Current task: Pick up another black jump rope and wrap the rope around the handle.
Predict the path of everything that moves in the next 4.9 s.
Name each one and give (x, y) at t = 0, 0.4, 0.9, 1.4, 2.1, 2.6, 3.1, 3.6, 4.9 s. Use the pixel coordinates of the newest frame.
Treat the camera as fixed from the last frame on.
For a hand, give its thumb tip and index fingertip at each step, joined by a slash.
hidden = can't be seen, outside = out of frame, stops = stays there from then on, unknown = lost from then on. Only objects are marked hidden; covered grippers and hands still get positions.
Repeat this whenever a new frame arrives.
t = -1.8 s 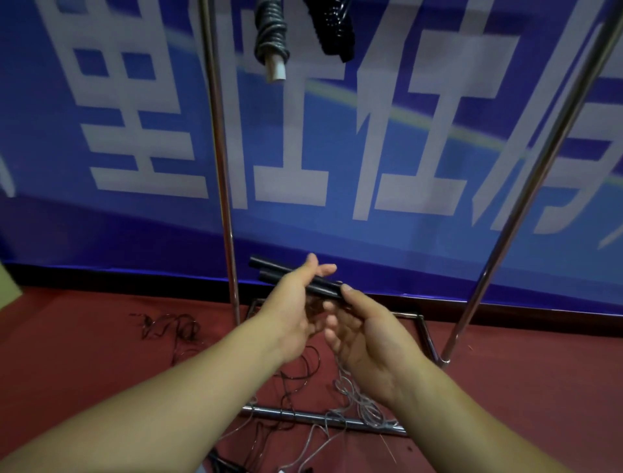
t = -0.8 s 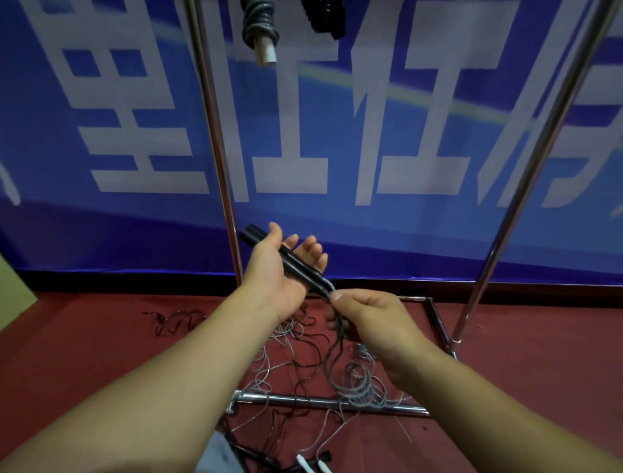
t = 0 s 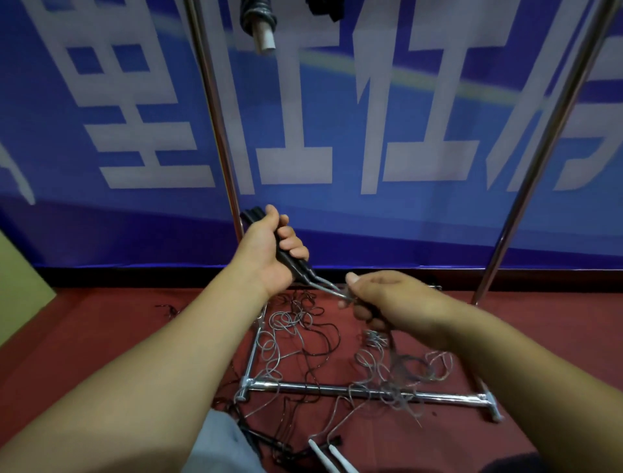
jump rope with black handles and gray cord: (279, 250) (273, 259) (355, 294) (351, 301) (289, 288) (326, 298) (345, 326) (354, 321) (344, 276)
left hand: (275, 203)/(288, 220) (304, 218)/(304, 244) (406, 310)/(369, 317) (378, 283)/(375, 314) (305, 277)/(306, 296) (351, 294)/(353, 303) (370, 315)/(369, 342) (375, 327)/(383, 336) (362, 272)/(363, 296)
right hand: (343, 273)/(344, 312) (390, 267)/(420, 300) (359, 252)/(383, 286) (378, 234)/(410, 275) (391, 310)/(414, 318) (402, 265)/(416, 288) (400, 252)/(398, 273) (381, 249)/(383, 283) (368, 277)/(382, 304)

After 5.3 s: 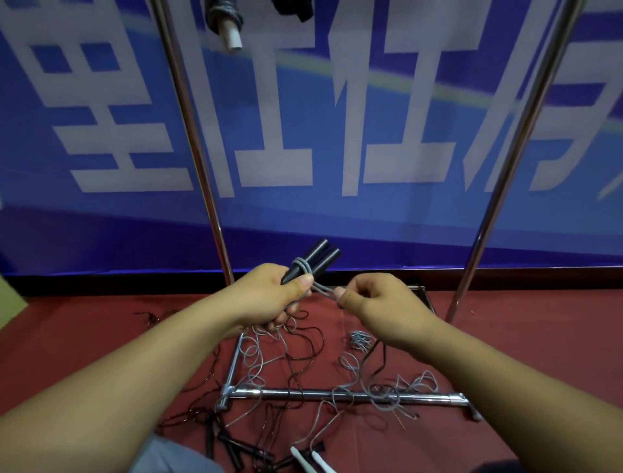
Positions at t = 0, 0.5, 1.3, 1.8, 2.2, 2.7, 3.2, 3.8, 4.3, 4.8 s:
jump rope with black handles and gray cord: (296, 275) (285, 267) (318, 312) (363, 334) (374, 344) (356, 291) (307, 252) (293, 254) (315, 293) (340, 329)
left hand: (312, 274)/(310, 296) (299, 268)/(282, 285) (330, 320)/(315, 327) (377, 349)/(347, 345) (379, 360)/(356, 341) (372, 307)/(340, 305) (319, 253)/(312, 273) (305, 254)/(295, 275) (327, 298)/(313, 308) (352, 339)/(335, 349)
right hand: (333, 285)/(348, 308) (334, 290)/(342, 309) (347, 277)/(355, 281) (360, 280)/(364, 282) (364, 301)/(364, 302) (379, 298)/(381, 300) (362, 281)/(368, 286) (343, 282)/(366, 299) (350, 291)/(372, 300) (348, 286)/(368, 288)

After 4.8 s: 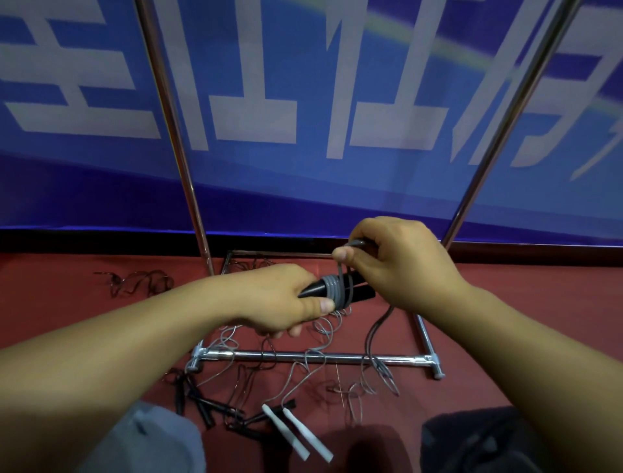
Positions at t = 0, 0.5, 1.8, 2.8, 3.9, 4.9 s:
jump rope with black handles and gray cord: (321, 292) (334, 307) (295, 220) (277, 223) (321, 290) (342, 303)
left hand: (333, 302)/(315, 311) (344, 318)/(324, 327) (304, 217)/(309, 239) (287, 224)/(280, 241) (328, 299)/(313, 309) (348, 317)/(328, 328)
right hand: (334, 247)/(354, 250) (326, 255)/(350, 267) (343, 222)/(350, 242) (345, 229)/(343, 251) (341, 238)/(341, 258) (336, 250)/(366, 274)

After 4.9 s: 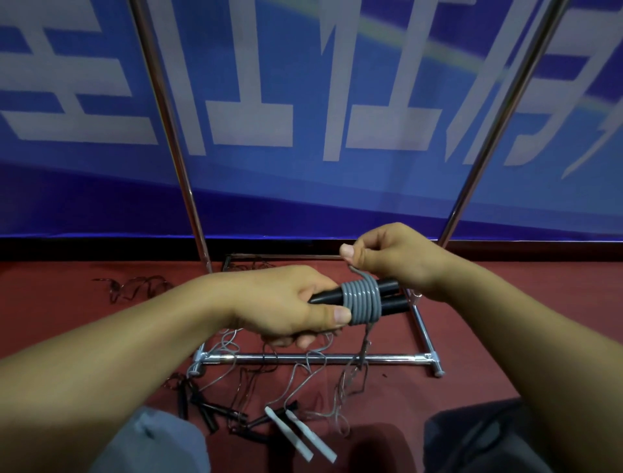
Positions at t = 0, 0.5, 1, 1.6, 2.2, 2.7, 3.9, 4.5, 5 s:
jump rope with black handles and gray cord: (344, 302) (333, 232) (304, 215) (292, 211) (288, 212) (304, 246) (337, 286) (343, 280) (332, 241)
left hand: (350, 315)/(330, 327) (347, 233)/(347, 261) (311, 216)/(314, 240) (298, 216)/(301, 235) (294, 215)/(292, 232) (308, 253)/(296, 268) (342, 291)/(325, 312) (345, 292)/(325, 305) (335, 252)/(319, 270)
right hand: (336, 250)/(366, 273) (358, 229)/(370, 242) (356, 206)/(355, 233) (352, 215)/(357, 247) (358, 224)/(359, 255) (371, 236)/(370, 252) (357, 228)/(365, 240) (344, 240)/(359, 248) (364, 243)/(371, 242)

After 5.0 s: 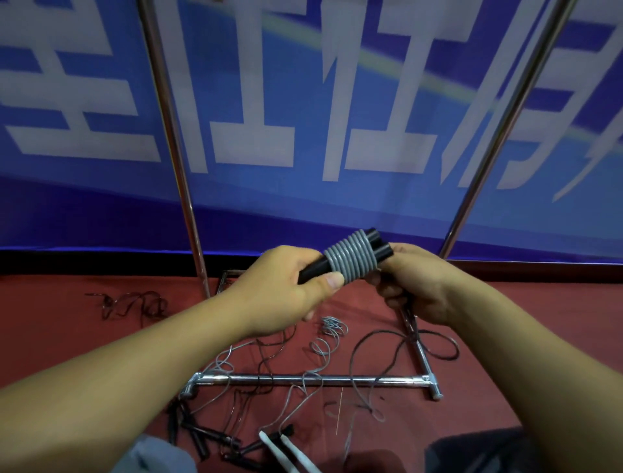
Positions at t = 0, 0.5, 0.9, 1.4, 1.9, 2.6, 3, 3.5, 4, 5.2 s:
jump rope with black handles and gray cord: (334, 264) (303, 231) (294, 226) (291, 248) (302, 286) (336, 316) (343, 318) (352, 309) (331, 248) (288, 212)
left hand: (337, 275)/(321, 293) (306, 238)/(298, 261) (297, 232)/(288, 254) (294, 254)/(275, 271) (301, 293)/(289, 305) (335, 326)/(315, 338) (343, 329)/(324, 344) (357, 319)/(344, 348) (342, 248)/(338, 284) (297, 229)/(297, 243)
right hand: (364, 266)/(371, 266) (364, 225)/(364, 260) (354, 241)/(367, 256) (349, 258)/(354, 290) (372, 267)/(363, 287) (356, 258)/(369, 277) (359, 254)/(371, 274) (349, 253)/(362, 269) (338, 261)/(338, 275) (323, 265)/(323, 283)

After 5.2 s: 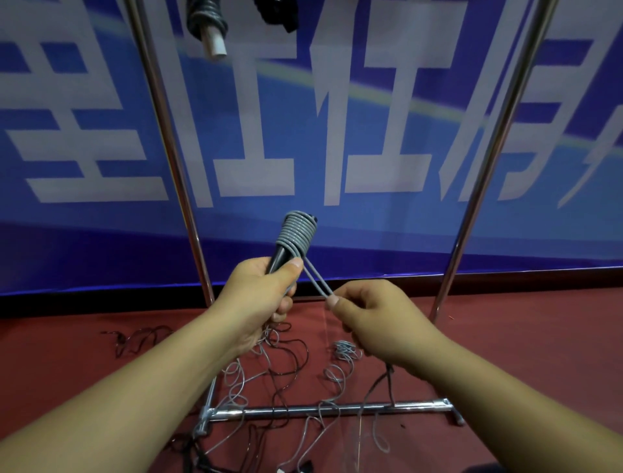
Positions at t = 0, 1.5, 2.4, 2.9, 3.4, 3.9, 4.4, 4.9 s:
jump rope with black handles and gray cord: (290, 246) (327, 360) (350, 350) (359, 358) (352, 291) (309, 245) (290, 248) (289, 262)
left hand: (300, 261)/(301, 274) (328, 372)/(322, 374) (344, 367)/(334, 373) (356, 377)/(346, 385) (346, 328)/(357, 316) (313, 266)/(316, 274) (298, 262)/(298, 277) (293, 275)/(281, 287)
right hand: (327, 296)/(329, 313) (315, 330)/(322, 331) (344, 297)/(357, 298) (346, 305)/(354, 306) (359, 301)/(366, 303) (347, 262)/(342, 287) (333, 291)/(336, 306) (343, 284)/(343, 313)

